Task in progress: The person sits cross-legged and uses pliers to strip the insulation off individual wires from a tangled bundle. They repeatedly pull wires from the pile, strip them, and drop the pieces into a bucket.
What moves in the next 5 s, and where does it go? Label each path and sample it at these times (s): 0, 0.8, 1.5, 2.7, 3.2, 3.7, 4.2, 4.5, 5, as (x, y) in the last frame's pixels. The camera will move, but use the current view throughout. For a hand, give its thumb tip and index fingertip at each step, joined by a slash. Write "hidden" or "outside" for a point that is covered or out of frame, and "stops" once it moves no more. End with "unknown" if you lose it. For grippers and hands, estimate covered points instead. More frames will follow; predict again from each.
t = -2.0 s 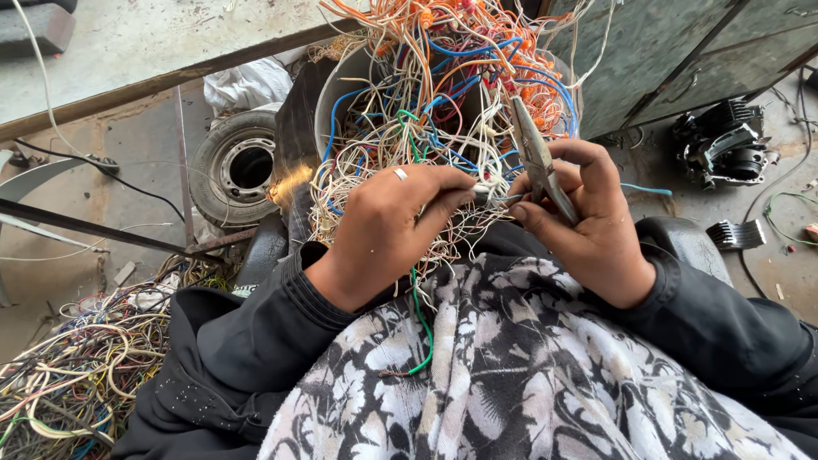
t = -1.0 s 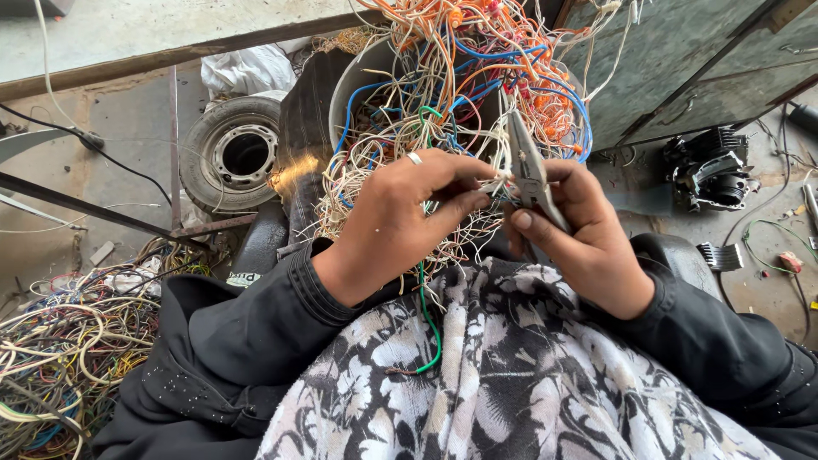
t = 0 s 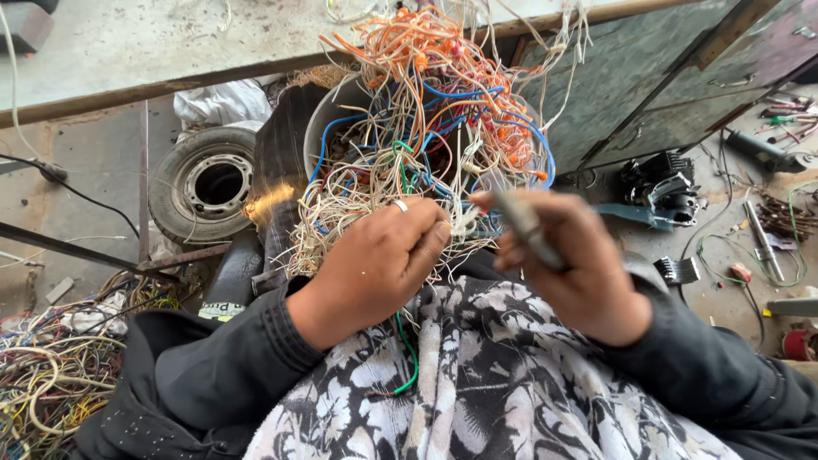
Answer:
metal long-nose pliers: (521, 225) (489, 205) (506, 212) (469, 249) (466, 253) (462, 259) (468, 256) (468, 253) (487, 220)
tangled bundle of coloured wires: (422, 143) (431, 155) (426, 149) (428, 154) (428, 153) (423, 153) (423, 153) (420, 153) (408, 161)
thin light-blue wire: (626, 212) (601, 186) (617, 219) (587, 261) (578, 246) (567, 252) (579, 265) (580, 264) (597, 245)
small white wire connector: hidden hidden (446, 210) (448, 244) (442, 245) (443, 249) (446, 252) (446, 252) (328, 141)
left hand: (445, 231)/(437, 230) (451, 234)/(434, 240) (427, 211)/(422, 211) (451, 256)/(438, 243) (444, 257)/(431, 247) (448, 262)/(425, 259) (446, 273)/(434, 251) (442, 268)/(440, 249) (319, 147)/(323, 137)
right hand: (514, 248)/(514, 208) (478, 241)/(483, 198) (511, 246)/(497, 209) (481, 281)/(466, 239) (473, 297)/(445, 244) (467, 305)/(448, 244) (455, 296)/(442, 271) (454, 295)/(448, 275) (481, 257)/(456, 247)

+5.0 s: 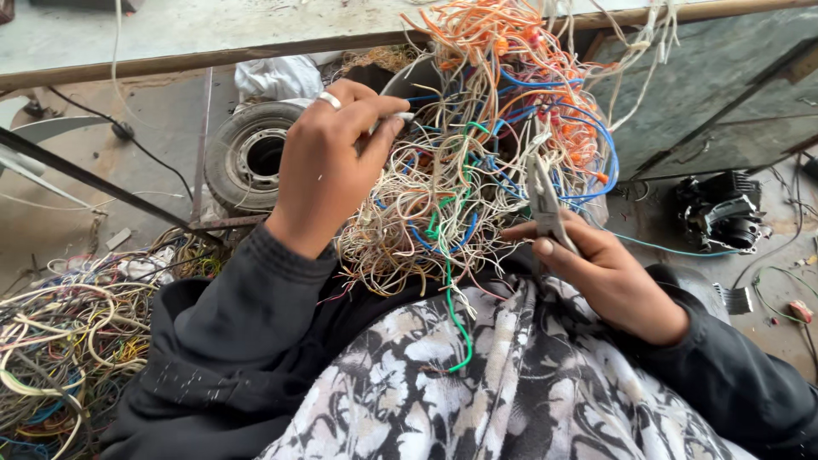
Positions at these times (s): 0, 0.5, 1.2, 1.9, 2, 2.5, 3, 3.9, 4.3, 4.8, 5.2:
metal long-nose pliers: (547, 212) (525, 265) (521, 315) (561, 247) (562, 240) (548, 230) (552, 207) (561, 195) (557, 195) (551, 210) (548, 207)
tangled bundle of coloured wires: (476, 143) (476, 143) (510, 152) (545, 137) (543, 140) (539, 139) (546, 135) (539, 138) (525, 135) stops
thin light-blue wire: (665, 248) (640, 271) (643, 272) (661, 247) (667, 259) (658, 255) (671, 256) (668, 235) (659, 229) (638, 251) (648, 245)
small white wire connector: hidden hidden hidden hidden (558, 142) (556, 160) (566, 176) (569, 178) (560, 180) (564, 194) (561, 188)
left hand: (394, 122)/(399, 111) (402, 91)/(406, 69) (551, 146)/(555, 143) (561, 117)/(564, 106) (548, 131)/(553, 119) (543, 160)/(551, 144) (554, 180)/(562, 161) (552, 192)/(564, 175) (543, 187)/(552, 171) (546, 205)/(556, 188) (546, 196)/(553, 184)
right hand: (538, 248)/(511, 236) (522, 296)/(492, 267) (526, 339)/(488, 307) (561, 279)/(518, 256) (563, 269)/(517, 245) (548, 258)/(508, 228) (559, 233)/(512, 225) (550, 216)/(546, 243) (548, 216)/(550, 247) (528, 233)/(536, 263) (522, 240)/(525, 250)

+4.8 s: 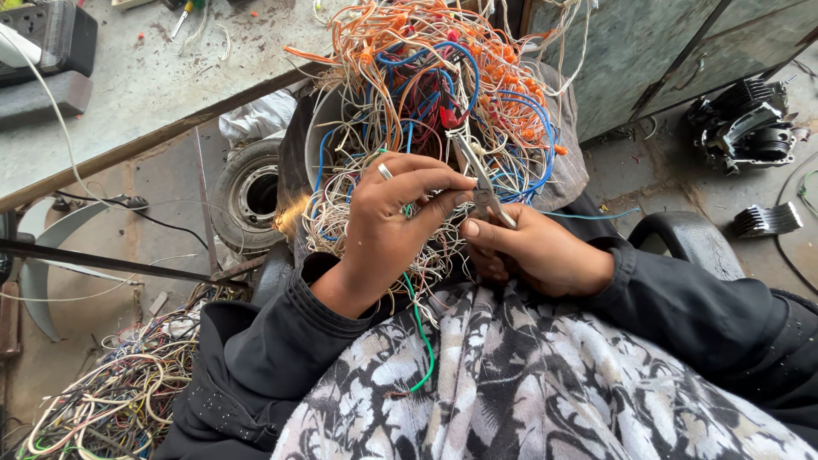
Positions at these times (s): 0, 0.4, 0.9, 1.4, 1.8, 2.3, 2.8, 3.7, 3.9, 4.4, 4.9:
metal long-nose pliers: (484, 195) (481, 193) (455, 183) (466, 188) (474, 189) (455, 181) (451, 181) (461, 190) (463, 187) (460, 191) (460, 198)
tangled bundle of coloured wires: (432, 134) (431, 135) (412, 134) (392, 141) (391, 139) (399, 140) (405, 139) (395, 138) (392, 139) stops
thin light-blue wire: (582, 216) (590, 208) (591, 196) (583, 196) (590, 184) (578, 160) (572, 152) (589, 190) (595, 193) (590, 214) (570, 246)
small white wire connector: (473, 183) (469, 178) (421, 157) (402, 148) (415, 159) hidden hidden hidden hidden hidden hidden
left hand: (460, 198)/(463, 180) (457, 189)/(460, 176) (410, 160)/(412, 144) (389, 154)/(393, 136) (402, 162)/(405, 148) (423, 183)/(428, 169) (424, 180)/(429, 166) (432, 194)/(436, 178) (428, 190)/(431, 173) (424, 185)/(425, 171) (431, 190)/(424, 177)
right hand: (465, 225)/(485, 251) (461, 233)/(471, 241) (483, 239)/(466, 220) (499, 235)/(474, 220) (511, 232)/(488, 221) (481, 219)/(468, 207) (474, 213)/(468, 212) (457, 209)/(467, 231) (464, 212)/(458, 200) (473, 225)/(454, 195) (465, 246)/(472, 205)

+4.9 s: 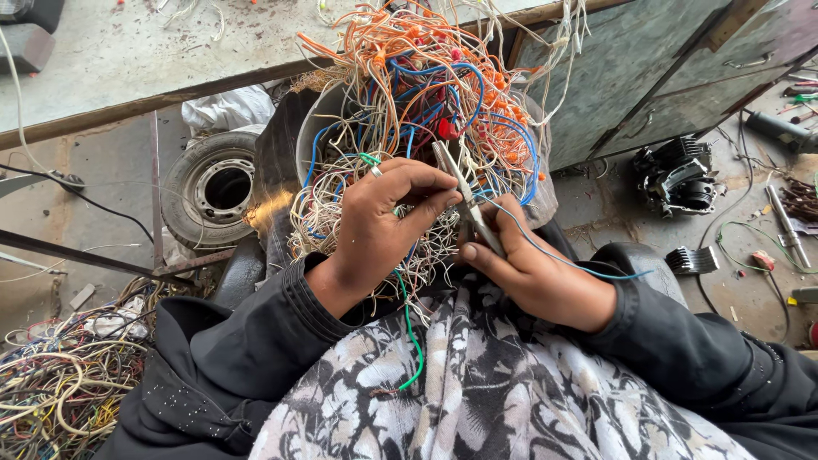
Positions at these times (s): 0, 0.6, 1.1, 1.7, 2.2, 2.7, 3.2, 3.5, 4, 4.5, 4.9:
metal long-nose pliers: (469, 208) (475, 193) (466, 223) (464, 227) (455, 225) (458, 216) (459, 219) (466, 221) (464, 211) (467, 219) (470, 219)
thin light-blue wire: (569, 263) (589, 223) (581, 244) (577, 247) (578, 249) (579, 249) (576, 252) (577, 244) (581, 239) (580, 255) (580, 252)
small white wire connector: hidden hidden (410, 172) (411, 176) (420, 189) (438, 203) (441, 208) (449, 214) (443, 203) (440, 206) (449, 205)
left hand: (453, 196)/(449, 182) (458, 204)/(448, 195) (408, 174)/(397, 162) (400, 182)/(401, 166) (412, 197)/(409, 185) (434, 221)/(432, 204) (437, 227)/(438, 210) (436, 232)/(439, 216) (430, 217)/(429, 209) (434, 224)/(432, 211) (438, 219)/(438, 207)
right hand: (470, 254)/(478, 216) (477, 226)/(470, 220) (482, 251)/(458, 240) (478, 254)/(451, 249) (471, 249)/(442, 238) (477, 232)/(443, 226) (465, 235)/(443, 244) (463, 247)/(469, 262) (477, 243)/(452, 218) (479, 252)/(455, 227) (490, 243)/(454, 222)

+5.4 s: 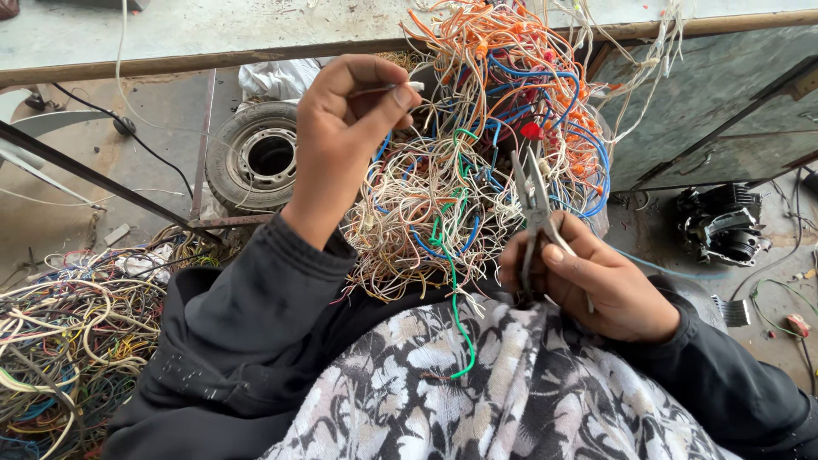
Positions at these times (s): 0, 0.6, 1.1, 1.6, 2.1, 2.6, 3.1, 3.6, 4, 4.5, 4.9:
metal long-nose pliers: (539, 217) (504, 283) (499, 327) (522, 319) (560, 241) (572, 217) (563, 224) stops
tangled bundle of coloured wires: (479, 143) (479, 143) (479, 143) (505, 145) (517, 139) (520, 141) (524, 141) (537, 139) (539, 143) (544, 143) (549, 140)
left hand: (400, 94)/(395, 81) (387, 90)/(395, 79) (588, 189)/(627, 148) (562, 169)/(564, 168) (575, 160)/(572, 145) (561, 146)/(568, 130) (559, 157)/(568, 138) (564, 189)/(581, 166) (562, 206)/(572, 186) (559, 216)/(568, 195) (559, 217)/(569, 198)
right hand: (553, 247)/(524, 237) (518, 315)/(502, 297) (535, 346)/(520, 329) (549, 340)/(550, 324) (571, 277)/(550, 259) (583, 246)/(546, 225) (575, 253)/(538, 237) (576, 251)/(537, 236) (577, 251)/(536, 226) (579, 251)/(534, 220) (581, 240)/(537, 224)

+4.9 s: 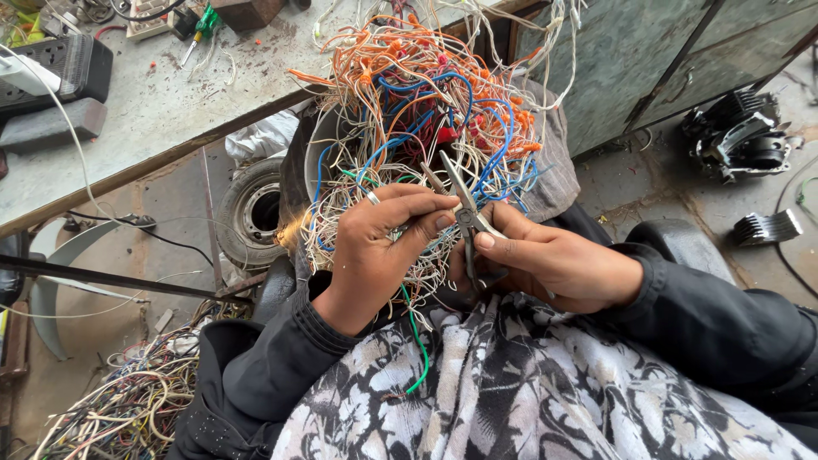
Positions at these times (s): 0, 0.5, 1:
tangled bundle of coloured wires: (428, 147) (410, 153) (391, 167)
left hand: (447, 220)/(451, 199) (444, 229)/(451, 211) (388, 197)/(388, 182)
right hand: (482, 233)/(450, 226) (465, 249)/(477, 268) (468, 235)/(458, 237)

